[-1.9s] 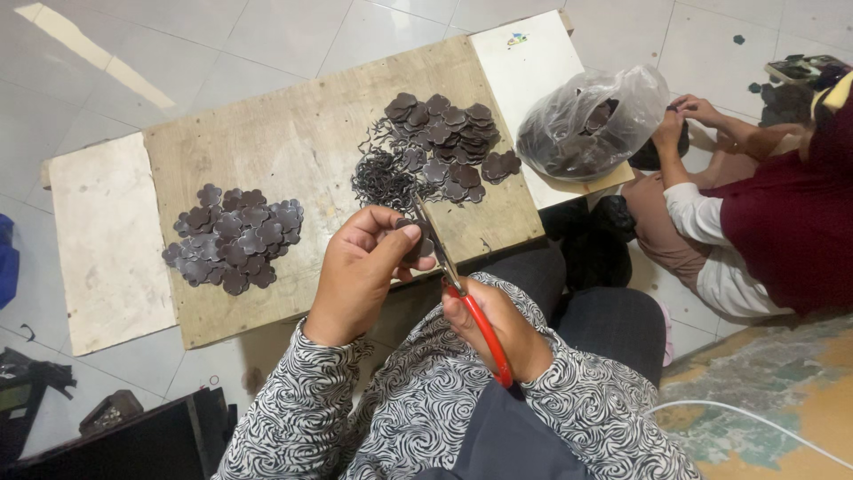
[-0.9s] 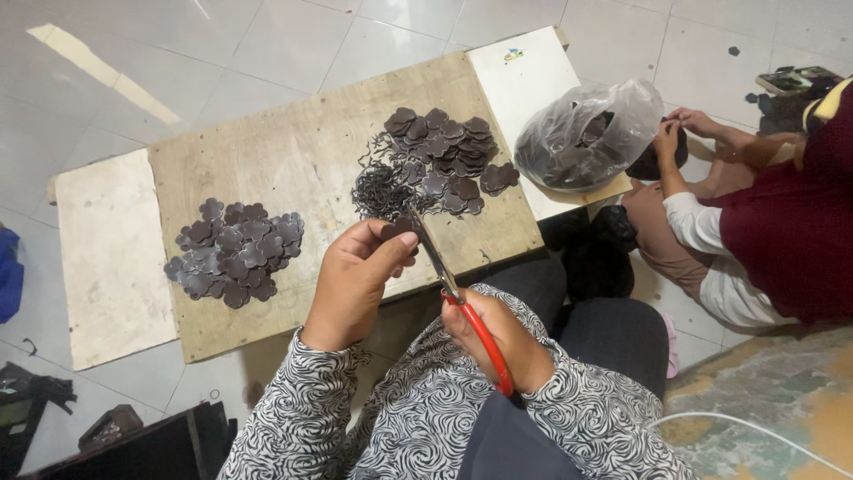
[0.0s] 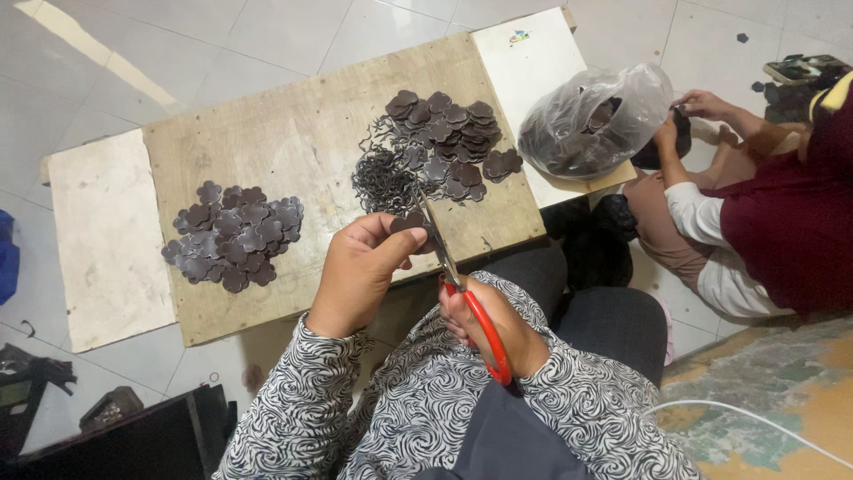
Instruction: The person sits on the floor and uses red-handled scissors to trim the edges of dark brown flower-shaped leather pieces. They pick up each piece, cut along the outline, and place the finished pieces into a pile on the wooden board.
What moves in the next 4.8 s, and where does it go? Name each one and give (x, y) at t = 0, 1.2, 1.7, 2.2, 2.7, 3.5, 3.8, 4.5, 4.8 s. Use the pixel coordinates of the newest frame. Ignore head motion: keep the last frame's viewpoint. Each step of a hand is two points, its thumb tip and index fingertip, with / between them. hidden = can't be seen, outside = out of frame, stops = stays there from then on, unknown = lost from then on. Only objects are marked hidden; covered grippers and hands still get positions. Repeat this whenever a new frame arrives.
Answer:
right hand: (455, 296)/(450, 316) (456, 306)/(454, 320) (462, 314)/(456, 320) (460, 308)/(464, 324) (461, 318)/(454, 320) (466, 312)/(455, 318) (468, 316)/(453, 320) (463, 307)/(459, 323) (452, 319)/(451, 321)

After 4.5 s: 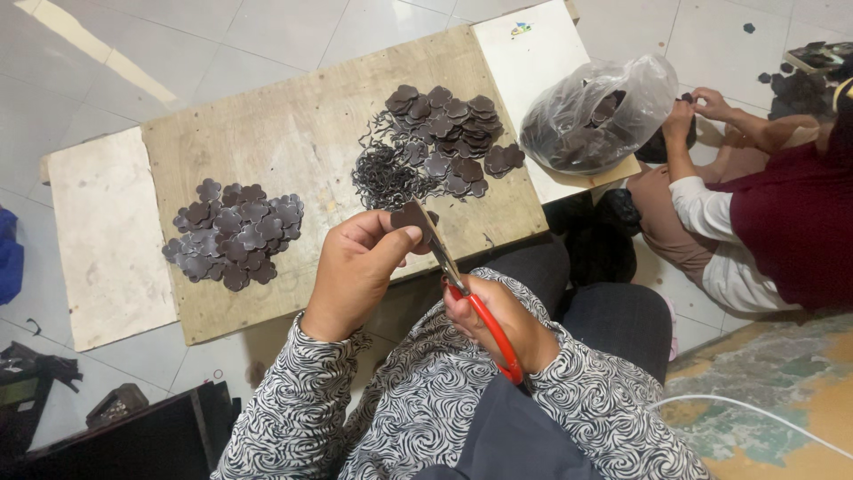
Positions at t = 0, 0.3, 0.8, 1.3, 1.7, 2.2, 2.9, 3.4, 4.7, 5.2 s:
brown leather flower piece: (414, 225) (413, 229) (414, 230) (420, 239) (423, 243) (431, 241) (435, 243) (432, 241) (401, 231) (391, 224)
left hand: (411, 233)/(418, 239) (412, 238)/(411, 242) (414, 240)/(414, 241) (421, 246)/(418, 236) (427, 247)/(425, 241) (423, 238)/(421, 233) (433, 247)/(433, 243) (430, 244)/(428, 239) (405, 229)/(409, 235) (401, 225)/(403, 226)
right hand: (460, 301)/(456, 318) (449, 313)/(449, 316) (453, 306)/(453, 319) (453, 318)/(445, 316) (467, 316)/(441, 317) (476, 317)/(446, 319) (477, 303)/(456, 318) (467, 298)/(461, 315) (449, 303)/(455, 324) (443, 306)/(453, 322)

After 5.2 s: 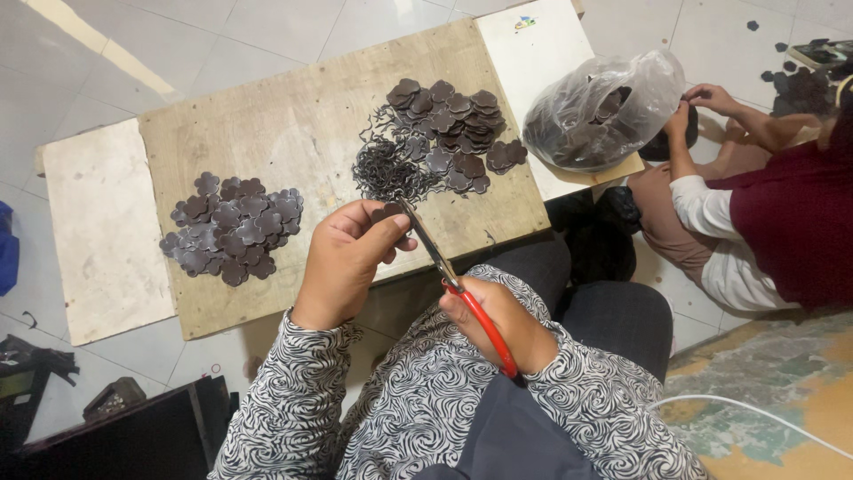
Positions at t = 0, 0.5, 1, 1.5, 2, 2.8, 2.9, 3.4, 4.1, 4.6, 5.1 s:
red-handled scissors: (453, 281) (466, 268) (471, 250) (506, 235) (518, 171) (505, 147) (498, 158) (485, 190) (538, 212) (537, 206) (525, 187)
brown leather flower piece: (391, 217) (355, 204) hidden hidden hidden hidden hidden hidden hidden hidden hidden
wooden board table: (335, 168) (335, 168) (335, 168) (335, 168) (335, 168) (335, 168) (335, 168) (335, 168) (336, 176) (322, 201) (317, 199)
left hand: (400, 219)/(403, 220) (355, 203)/(356, 198) (342, 239)/(278, 205) (378, 237)/(318, 201) (388, 205)/(344, 175) (386, 172)/(341, 148) (379, 181)/(336, 159) (373, 271)/(369, 278) (282, 272)/(297, 269) (292, 314)/(311, 308) (348, 291)/(356, 295)
right hand: (443, 301)/(453, 318) (458, 276)/(460, 301) (458, 262)/(462, 284) (494, 251)/(514, 244) (520, 188)/(534, 171) (512, 171)/(522, 149) (505, 179)/(515, 158) (482, 201)/(500, 191) (522, 223)/(544, 236) (519, 217)/(542, 227) (503, 207)/(519, 194)

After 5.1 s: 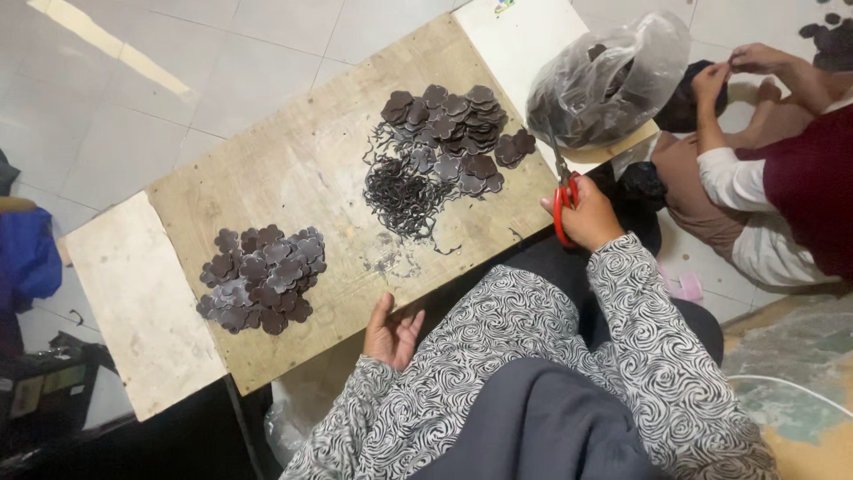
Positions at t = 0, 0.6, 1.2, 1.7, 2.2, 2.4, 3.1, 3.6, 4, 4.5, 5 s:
red-handled scissors: (564, 179) (570, 193) (566, 185) (567, 188) (533, 176) (462, 153) (455, 190) (447, 244) (445, 247) (438, 249) (452, 245)
brown leather flower piece: hidden hidden hidden (471, 157) (433, 173) (405, 188) (413, 216) (385, 196) (394, 200) (382, 193) (416, 193)
left hand: (387, 292)/(394, 295) (379, 298)/(397, 298) (429, 208)/(429, 197) (490, 166)/(458, 145) (438, 180)/(435, 173) (407, 197)/(414, 194) (406, 223)/(413, 217) (377, 199)/(383, 195) (394, 210)/(396, 206) (379, 202)/(381, 197) (390, 203)/(405, 196)
right hand: (541, 201)/(557, 186) (549, 210)/(570, 199) (551, 203)/(571, 195) (553, 209)/(575, 207) (524, 198)/(544, 176) (448, 187)/(455, 167) (431, 221)/(446, 211) (430, 266)/(429, 260) (427, 266)/(426, 261) (428, 269)/(418, 266) (443, 257)/(424, 259)

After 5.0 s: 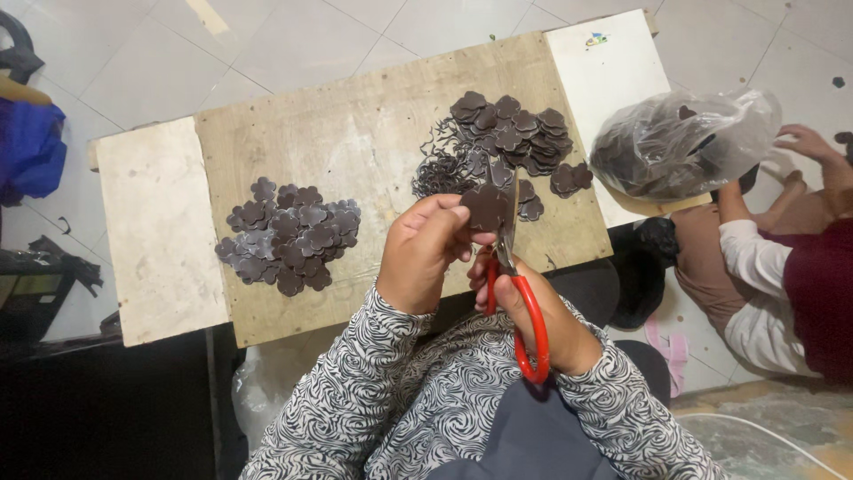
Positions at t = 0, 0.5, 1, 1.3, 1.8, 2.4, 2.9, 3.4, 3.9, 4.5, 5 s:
red-handled scissors: (507, 267) (564, 242) (576, 246) (520, 272) (506, 280) (511, 278) (507, 279) stops
brown leather flower piece: (485, 208) (501, 245) (521, 252) (482, 207) (477, 217) (476, 220) (478, 225) (475, 228) (472, 234) stops
left hand: (458, 211)/(472, 208) (487, 247)/(487, 237) (510, 261)/(515, 251) (471, 220)/(470, 211) (469, 229)/(461, 223) (472, 226)/(461, 224) (476, 233)/(463, 235) (474, 235)/(460, 233) stops
right hand: (500, 278)/(471, 272) (542, 264)/(514, 262) (534, 264)/(520, 264) (494, 292)/(494, 272) (490, 299)/(476, 279) (506, 297)/(476, 284) (502, 294)/(478, 294) (506, 297)/(483, 303) (503, 312)/(484, 304) (503, 310)/(480, 306) (499, 306)/(482, 305)

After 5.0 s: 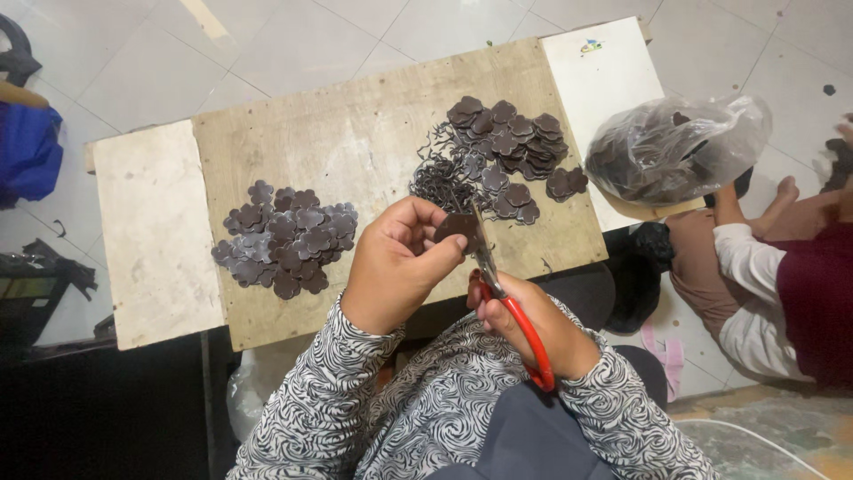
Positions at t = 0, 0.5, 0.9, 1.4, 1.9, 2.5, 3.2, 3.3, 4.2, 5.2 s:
brown leather flower piece: (457, 232) (457, 233) (454, 233) (451, 232) (450, 227) (447, 229) (452, 233) (452, 233) (459, 232) (467, 247)
left hand: (462, 241)/(452, 228) (464, 243)/(451, 228) (460, 245)/(450, 230) (456, 242)/(443, 228) (455, 240)/(442, 225) (450, 239)/(440, 224) (455, 245)/(444, 228) (453, 244)/(443, 229) (456, 246)/(440, 218) (469, 254)/(468, 255)
right hand: (487, 306)/(472, 306) (488, 310)/(473, 311) (491, 314)/(480, 316) (493, 317)/(476, 316) (489, 315)/(483, 318) (484, 305)/(487, 320) (487, 311)/(490, 319) (486, 310)/(490, 320) (492, 316)/(491, 317) (501, 315)/(467, 314)

